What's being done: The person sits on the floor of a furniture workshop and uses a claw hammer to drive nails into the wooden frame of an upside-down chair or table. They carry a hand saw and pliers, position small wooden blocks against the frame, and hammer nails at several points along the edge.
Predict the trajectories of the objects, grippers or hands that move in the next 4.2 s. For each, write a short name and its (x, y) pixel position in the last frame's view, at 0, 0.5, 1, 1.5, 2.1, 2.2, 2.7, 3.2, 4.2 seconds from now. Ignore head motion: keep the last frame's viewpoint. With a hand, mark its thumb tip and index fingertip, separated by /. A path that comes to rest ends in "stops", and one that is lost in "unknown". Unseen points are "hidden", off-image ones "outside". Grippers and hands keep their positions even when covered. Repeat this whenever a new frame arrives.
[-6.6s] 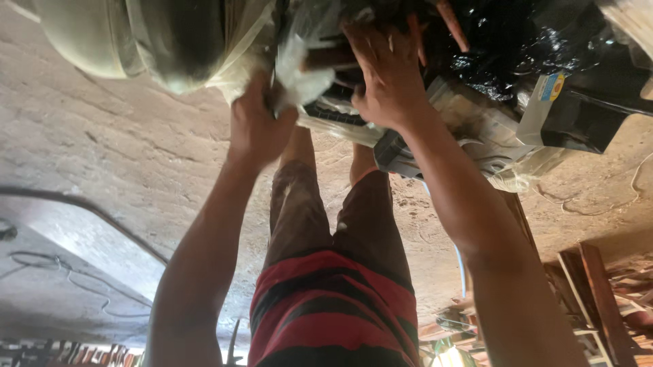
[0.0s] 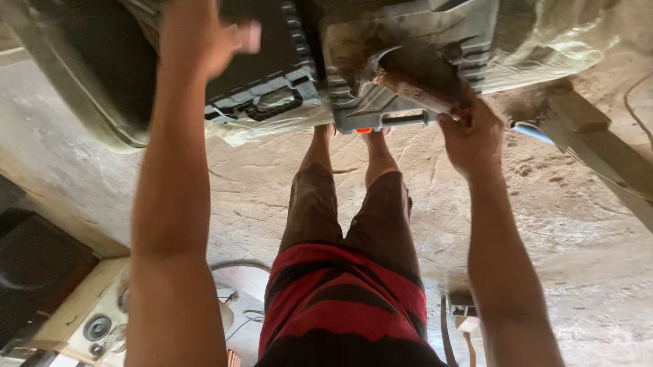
claw hammer with wooden handle: (410, 90) (400, 86) (391, 198) outside outside outside outside outside (481, 323)
pincer pliers with orange handles: (454, 73) (406, 81) (392, 281) outside outside outside outside outside (471, 327)
metal nail punch: hidden hidden hidden (380, 312) outside outside outside outside (526, 366)
left hand: (266, 65)/outside (277, 87)/(261, 21) (269, 105)/(259, 34) (389, 326)/(395, 308) outside outside outside outside outside
right hand: (435, 114)/(450, 88) (410, 92)/(433, 66) (359, 191)/(405, 169) outside/(366, 363) outside outside outside outside (486, 330)/(478, 317)

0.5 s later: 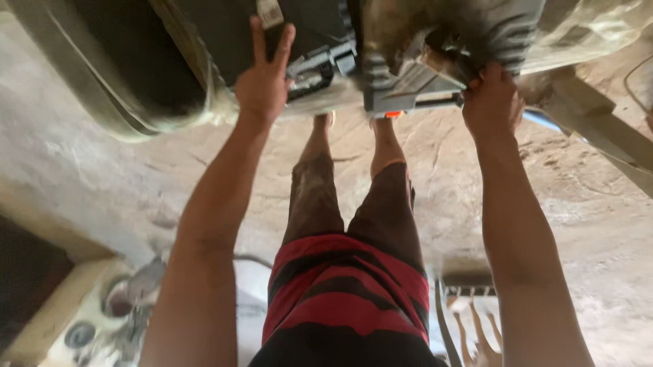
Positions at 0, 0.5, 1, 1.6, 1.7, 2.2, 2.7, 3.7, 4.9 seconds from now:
claw hammer with wooden handle: (445, 65) (439, 182) outside outside outside outside (460, 364) (479, 302) (441, 275)
pincer pliers with orange handles: (461, 59) (428, 254) outside outside outside outside (452, 355) (467, 293) (448, 277)
metal nail punch: hidden hidden (418, 298) outside outside outside outside (517, 339) (476, 313)
left hand: (310, 67)/outside (310, 85)/(312, 3) (428, 311)/(432, 293) outside outside outside outside (527, 344)/(529, 340) (479, 313)/(474, 309)
right hand: (456, 72)/(484, 44) (407, 175)/(454, 152) (387, 361)/(390, 349) outside outside outside outside/(460, 359) (483, 308)/(475, 296) (451, 278)/(446, 271)

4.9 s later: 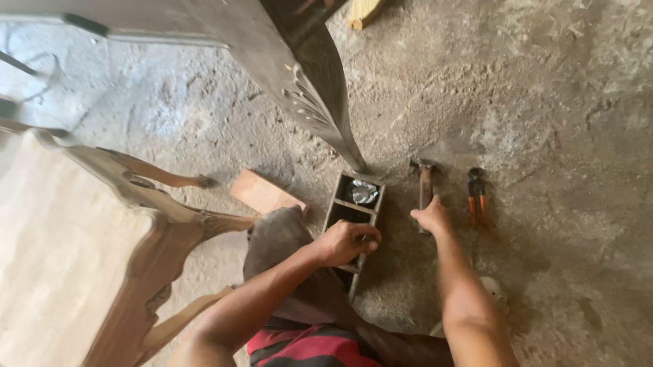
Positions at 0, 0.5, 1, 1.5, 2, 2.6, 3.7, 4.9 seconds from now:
claw hammer with wooden handle: (425, 190) (483, 107) (482, 111) (528, 124) (441, 126) (509, 138) (563, 147) (621, 191)
metal nail punch: (363, 239) outside outside outside outside (367, 6) (364, 6) (366, 0)
left hand: (376, 247)/(377, 237) (341, 55)/(330, 20) unknown
right hand: (415, 208)/(430, 202) (430, 153)/(456, 130) (451, 149)/(492, 107) (469, 148)/(511, 118) (422, 164)/(465, 121) (460, 161)/(502, 118) (492, 166)/(501, 167) (527, 167)/(519, 165)

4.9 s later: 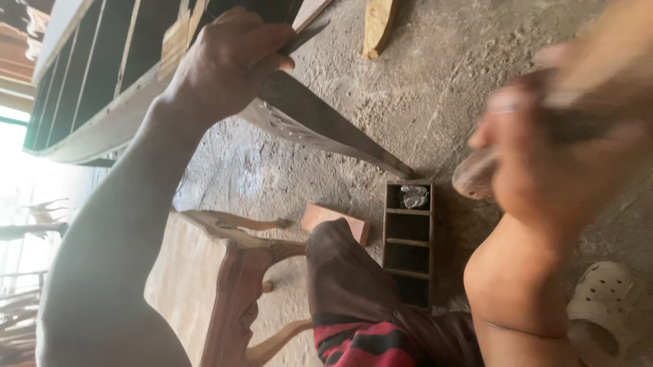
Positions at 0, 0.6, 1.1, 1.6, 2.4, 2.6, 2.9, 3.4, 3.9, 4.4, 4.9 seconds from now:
claw hammer with wooden handle: (576, 87) (517, 58) (616, 44) outside outside (621, 19) outside outside (427, 28) outside (488, 81)
metal nail punch: (304, 38) (294, 25) (299, 14) (300, 3) outside outside outside outside outside outside outside
left hand: (285, 65)/(287, 40) (279, 51)/(279, 25) (278, 48)/(278, 17) (279, 38)/(278, 8) (280, 14)/outside outside outside outside (266, 12)/outside (265, 4)/outside (267, 22)/outside
right hand: (464, 102)/(467, 105) (463, 92)/(465, 96) (489, 87)/(489, 83) (551, 79)/(563, 61) (480, 74)/(493, 88) (456, 96)/(471, 88) (641, 24)/outside (522, 37)/outside (424, 104)/(451, 67) (505, 57)/(541, 14) (439, 108)/(448, 93)

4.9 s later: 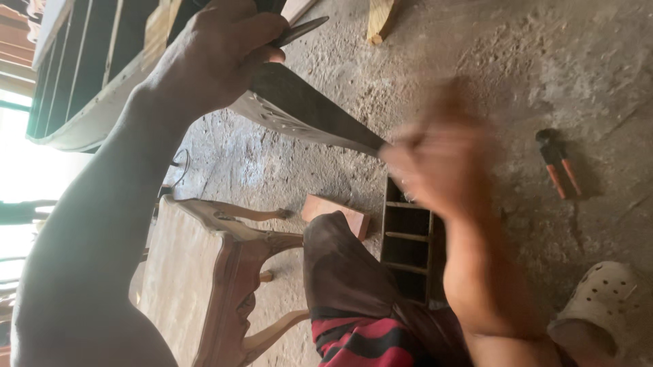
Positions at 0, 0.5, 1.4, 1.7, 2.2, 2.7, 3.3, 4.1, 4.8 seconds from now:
claw hammer with wooden handle: (447, 112) (495, 87) (424, 70) (648, 90) (633, 75) (485, 50) (465, 73) (466, 90) (493, 70)
metal nail punch: (301, 31) (270, 22) (304, 19) outside (308, 2) (308, 11) (313, 24) (320, 47) outside
left hand: (275, 57)/(274, 39) (271, 44)/(268, 30) (276, 46)/(282, 29) (276, 34)/(276, 17) (285, 42)/(281, 21) (290, 34)/(286, 22) (390, 227)/(413, 205) (317, 58)/(309, 48) (325, 27)/outside
right hand: (410, 131)/(417, 120) (456, 119)/(484, 89) (425, 124)/(436, 92) (578, 65)/(606, 33) (447, 108)/(457, 89) (456, 113)/(496, 73) (449, 123)/(464, 99) (438, 132)/(450, 107) (452, 120)/(473, 91)

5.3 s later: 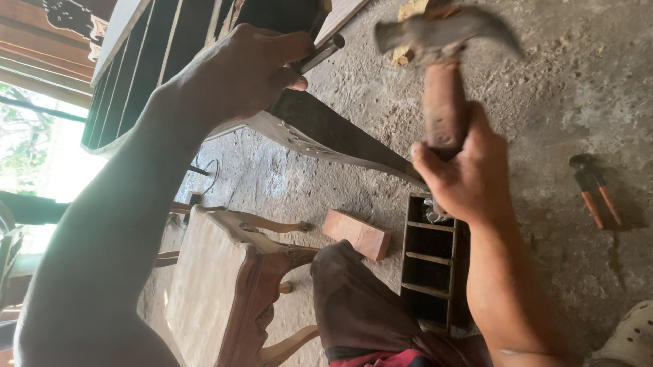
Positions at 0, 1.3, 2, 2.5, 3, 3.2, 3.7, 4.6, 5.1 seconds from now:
claw hammer with wooden handle: (445, 102) (480, 82) (545, 88) (547, 113) (539, 120) (630, 44) outside (436, 72) (618, 31)
metal nail punch: (318, 55) (318, 62) (309, 55) (303, 58) (298, 58) (332, 8) outside (333, 27) hidden
left hand: (309, 85)/(305, 61) (304, 86)/(304, 64) (296, 83)/(291, 59) (288, 80)/(284, 64) (293, 78)/(289, 54) (317, 49)/(311, 24) (306, 11)/outside (320, 57)/(318, 40) unknown
right hand: (421, 140)/(444, 121) (451, 138)/(469, 123) (453, 127)/(462, 123) (448, 127)/(466, 100) (509, 116)/(541, 87) (525, 86)/(579, 46) (558, 42)/(578, 20) (457, 124)/(470, 117) (546, 83)/(595, 39)

